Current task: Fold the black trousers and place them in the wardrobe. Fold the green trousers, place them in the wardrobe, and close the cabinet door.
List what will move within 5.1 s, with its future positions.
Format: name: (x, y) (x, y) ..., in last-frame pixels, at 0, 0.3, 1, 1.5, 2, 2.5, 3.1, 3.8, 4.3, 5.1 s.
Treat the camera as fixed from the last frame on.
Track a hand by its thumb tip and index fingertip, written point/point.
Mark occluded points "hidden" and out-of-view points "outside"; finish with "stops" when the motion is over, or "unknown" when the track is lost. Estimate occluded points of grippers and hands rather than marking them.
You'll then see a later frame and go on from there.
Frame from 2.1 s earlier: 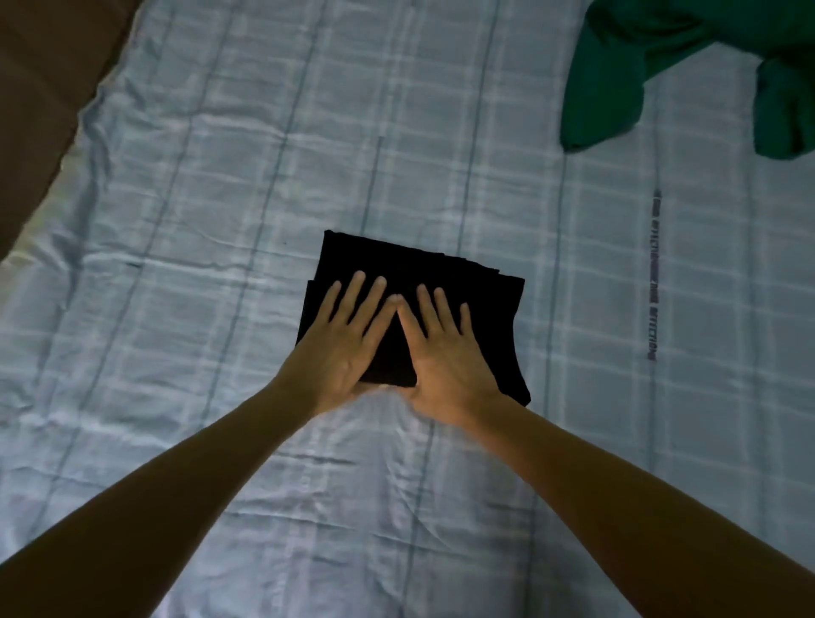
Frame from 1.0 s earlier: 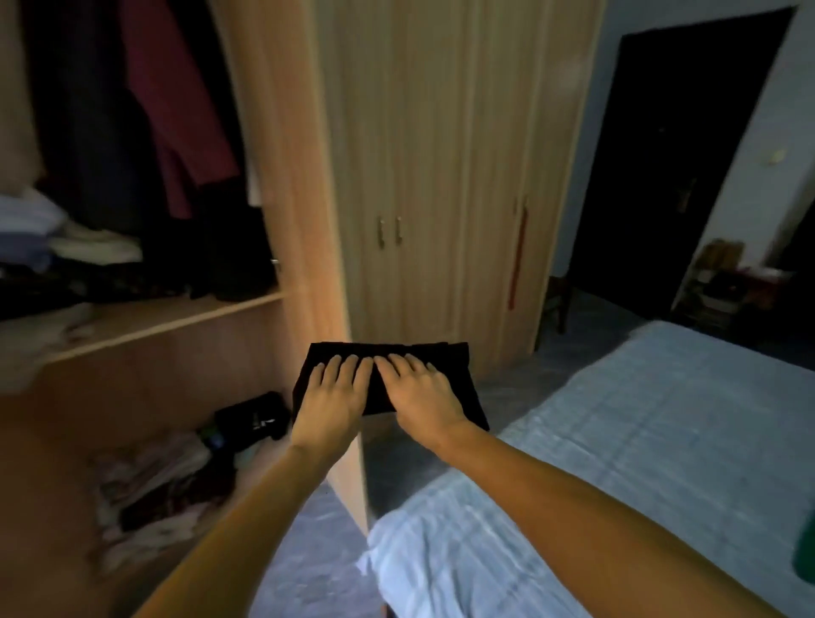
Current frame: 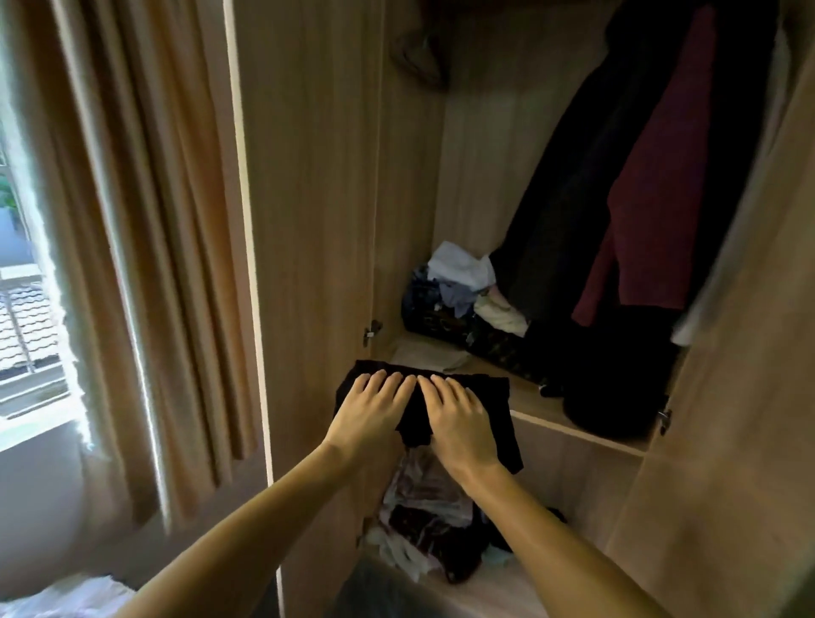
black trousers: (427, 408) (429, 366) (434, 327) (430, 355) (436, 336) (431, 345) (431, 345) hidden hidden hidden
left hand: (390, 427)/(403, 384) (393, 380)/(406, 344) (416, 320)/(420, 315) (410, 388)/(417, 354) (429, 345)/(426, 332) (422, 400)/(421, 398) (504, 588)/(522, 574) unknown
right hand: (432, 430)/(427, 388) (433, 383)/(426, 349) (444, 338)/(437, 315) (424, 365)/(430, 340) (439, 346)/(443, 336) (443, 403)/(451, 402) outside/(556, 614) unknown

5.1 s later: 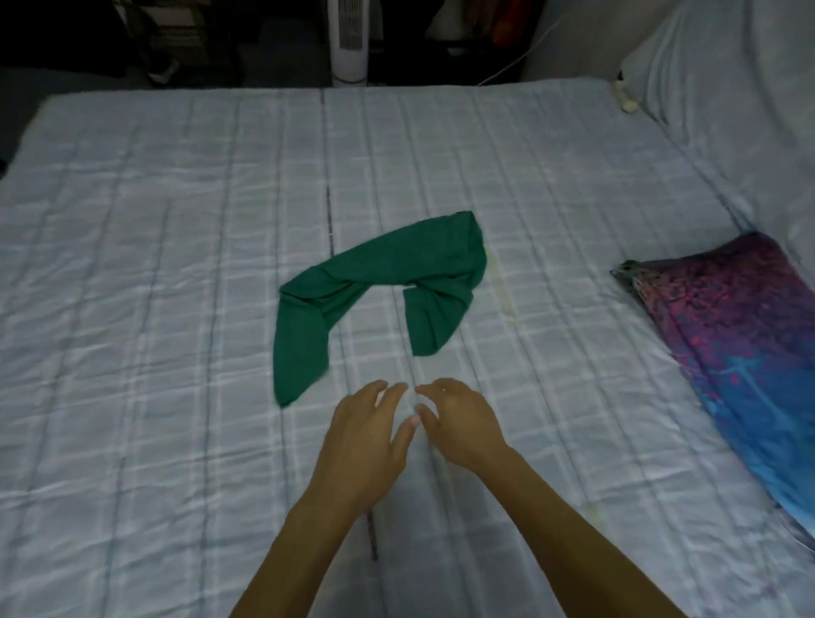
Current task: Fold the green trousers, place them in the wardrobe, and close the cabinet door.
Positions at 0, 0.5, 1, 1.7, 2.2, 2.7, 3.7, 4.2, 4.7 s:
green trousers: (382, 261) (390, 265) (384, 278) (277, 512) outside (273, 574) outside (236, 610) outside
left hand: (415, 414)/(404, 381) (394, 366)/(393, 350) (371, 409)/(371, 373) unknown
right hand: (415, 401)/(417, 385) (443, 342)/(442, 335) (381, 400)/(364, 394) outside/(220, 554) unknown

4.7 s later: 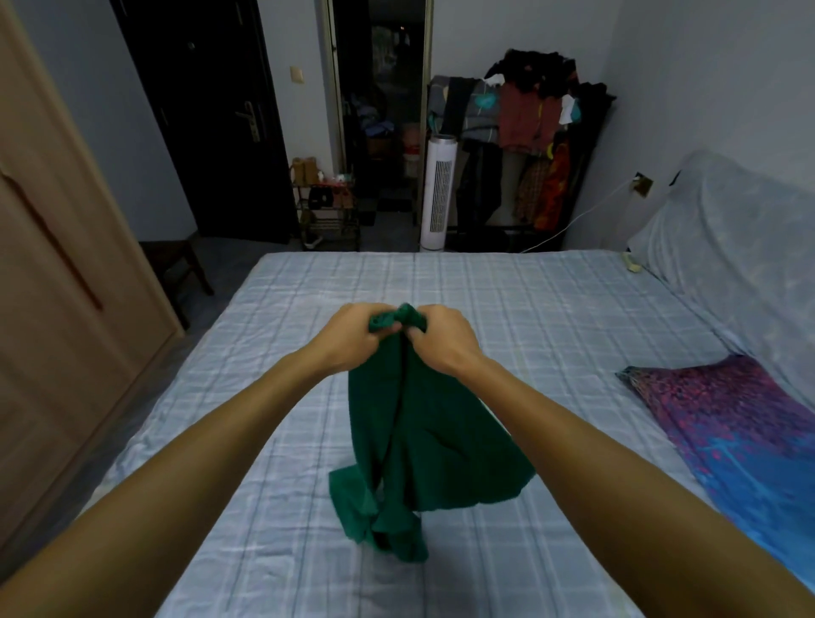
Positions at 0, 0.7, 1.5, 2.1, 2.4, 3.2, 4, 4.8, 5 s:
green trousers: (414, 433) (423, 332) (446, 483) outside outside outside outside (381, 580) (392, 548)
left hand: (398, 328)/(404, 318) (347, 223)/(348, 221) (344, 461)/(356, 450) outside outside outside outside (414, 576)/(411, 552) (449, 547)/(445, 515)
right hand: (411, 329)/(414, 337) (488, 252)/(498, 247) (553, 481)/(534, 458) outside outside outside outside (454, 555)/(468, 550) (469, 514)/(495, 509)

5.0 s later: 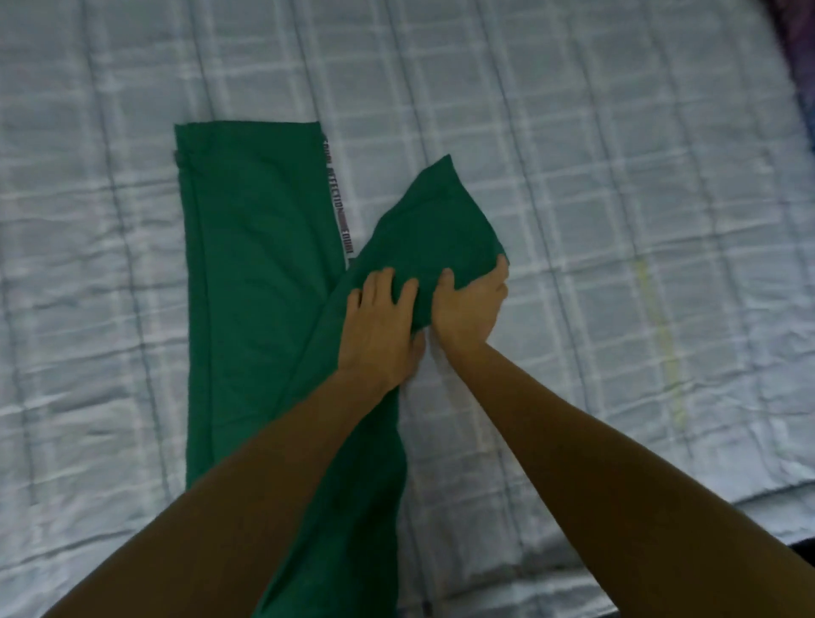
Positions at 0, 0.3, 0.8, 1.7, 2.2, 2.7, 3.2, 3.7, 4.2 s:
green trousers: (312, 370) (287, 354) (252, 332) (271, 412) (268, 447) (263, 481) (270, 501) (264, 423) (281, 387)
left hand: (419, 329)/(407, 280) (412, 284)/(388, 262) (197, 177)/(211, 180) (217, 341)/(192, 320) (262, 476)/(250, 433) outside outside (191, 572)/(157, 534) (249, 549)/(267, 507)
right hand: (451, 272)/(497, 255) (399, 205)/(445, 172) (244, 183)/(262, 126) (247, 355)/(247, 311) (289, 448)/(293, 399) outside/(285, 588) outside (311, 540)/(309, 502) (335, 531)/(316, 500)

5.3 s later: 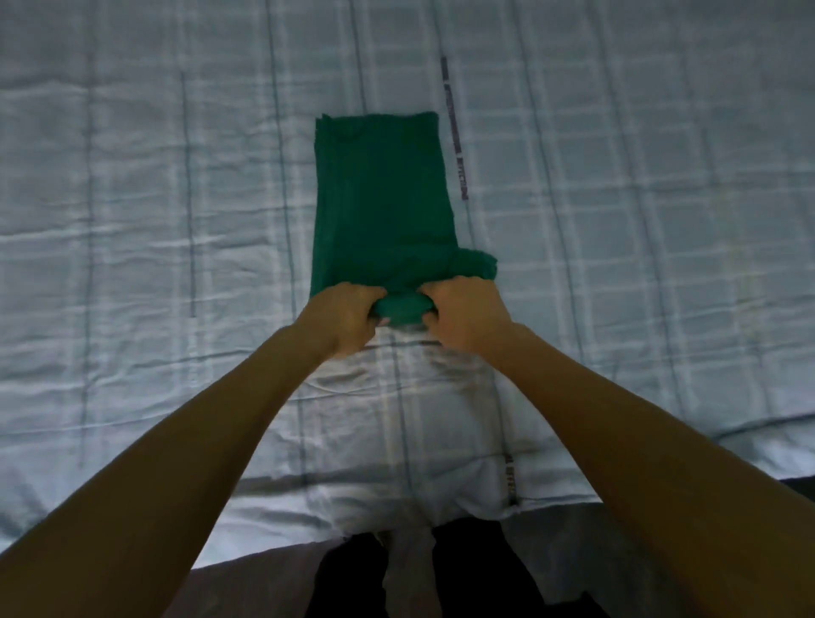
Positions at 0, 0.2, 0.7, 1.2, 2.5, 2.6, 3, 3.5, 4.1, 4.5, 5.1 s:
green trousers: (388, 236) (399, 324) (396, 289) (398, 275) hidden hidden hidden hidden hidden hidden hidden
left hand: (381, 316)/(381, 315) (387, 340)/(384, 343) (389, 360)/(381, 307) (403, 344)/(381, 266) unknown
right hand: (425, 308)/(424, 302) (443, 339)/(440, 336) (404, 361)/(399, 293) (405, 323)/(392, 244) unknown

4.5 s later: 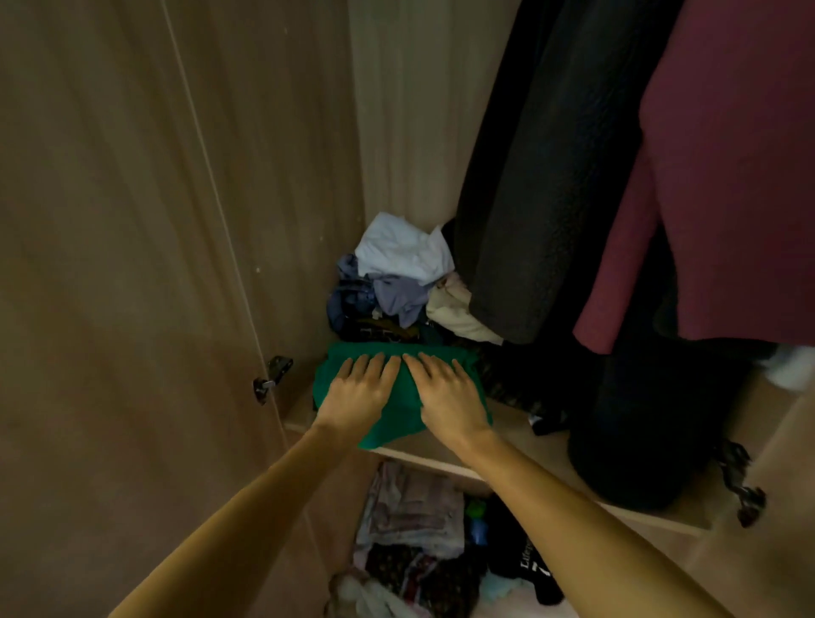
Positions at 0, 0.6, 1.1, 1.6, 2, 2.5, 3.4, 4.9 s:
green trousers: (401, 386) (391, 368) (392, 374) (392, 374) (392, 374) (392, 374) hidden hidden
wooden wardrobe door: (115, 319) (115, 319) (115, 319) (115, 319) (115, 319) (114, 341) (274, 343) (237, 448)
left hand: (376, 385)/(387, 365) (371, 399)/(370, 371) (392, 387)/(379, 370) (370, 488)/(354, 460) (138, 614)/(142, 538) outside (314, 562)/(301, 438) outside
right hand: (431, 412)/(413, 368) (397, 399)/(401, 372) (407, 380)/(411, 363) (385, 449)/(382, 428) (205, 548)/(221, 511) outside (314, 526)/(341, 478) outside

